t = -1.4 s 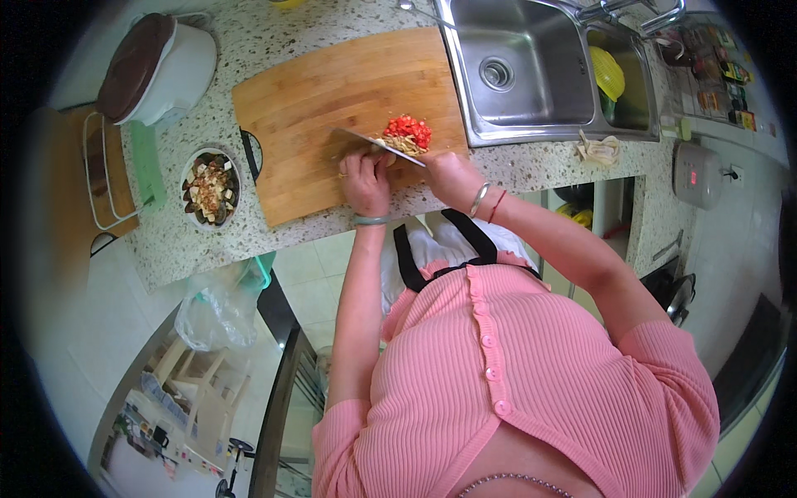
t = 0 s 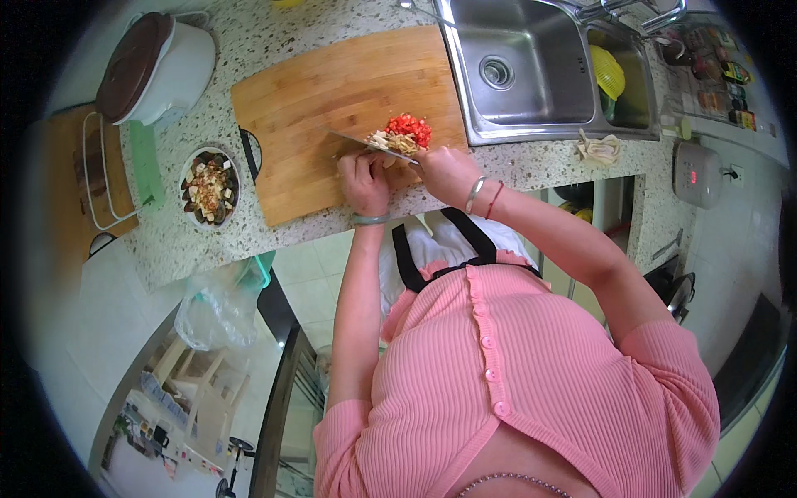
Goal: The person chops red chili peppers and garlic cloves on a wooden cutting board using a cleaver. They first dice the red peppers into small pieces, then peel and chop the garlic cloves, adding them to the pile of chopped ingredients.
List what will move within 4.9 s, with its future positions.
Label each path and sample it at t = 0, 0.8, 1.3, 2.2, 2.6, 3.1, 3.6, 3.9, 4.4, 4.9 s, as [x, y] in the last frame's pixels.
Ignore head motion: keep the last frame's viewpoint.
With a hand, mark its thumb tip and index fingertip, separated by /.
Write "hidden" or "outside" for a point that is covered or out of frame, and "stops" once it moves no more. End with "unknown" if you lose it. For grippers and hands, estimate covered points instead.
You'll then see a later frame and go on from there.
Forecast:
steel cleaver: [375, 149] [378, 149] [374, 143] [362, 133] [376, 151] [374, 154] [379, 150] [382, 151] [381, 157] [380, 149]
left hand: [381, 156]/[374, 157] [377, 156]/[372, 158] [377, 156]/[370, 159] [385, 164]/[376, 158] [383, 160]/[375, 159] [379, 160]/[374, 159] [380, 157]/[375, 159] [379, 158]/[374, 158] [378, 161]/[374, 160] [360, 166]/[356, 166]
right hand: [415, 167]/[419, 164] [416, 168]/[421, 164] [414, 165]/[422, 164] [396, 156]/[405, 155] [420, 171]/[427, 169] [427, 173]/[431, 172] [424, 169]/[432, 166] [432, 174]/[441, 175] [436, 175]/[436, 176] [426, 176]/[436, 178]

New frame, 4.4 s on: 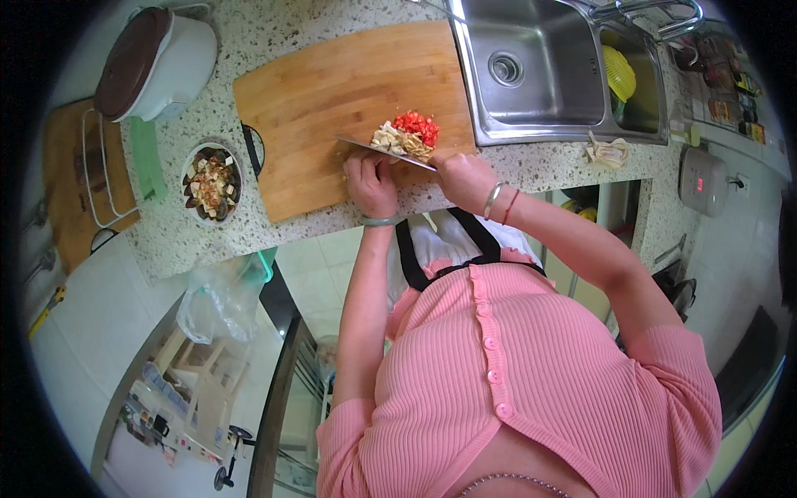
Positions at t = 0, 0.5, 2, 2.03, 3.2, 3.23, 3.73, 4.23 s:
steel cleaver: [387, 154] [386, 146] [377, 151] [378, 151] [392, 126] [391, 125] [397, 121] [401, 124]
garlic cloves: [385, 158] [375, 153] [373, 160] [374, 160] [387, 141] stops
left hand: [384, 158]/[380, 157] [365, 163]/[361, 163] [372, 164]/[363, 166] [373, 164]/[364, 166] [303, 183]/[278, 164] [339, 160]/[315, 133] [379, 125]/[372, 120] [384, 133]/[380, 130]
right hand: [442, 174]/[443, 175] [432, 175]/[443, 178] [424, 178]/[433, 182] [423, 179]/[432, 184] [452, 127]/[462, 127] [455, 122]/[463, 122] [453, 112]/[457, 114] [454, 112]/[459, 114]

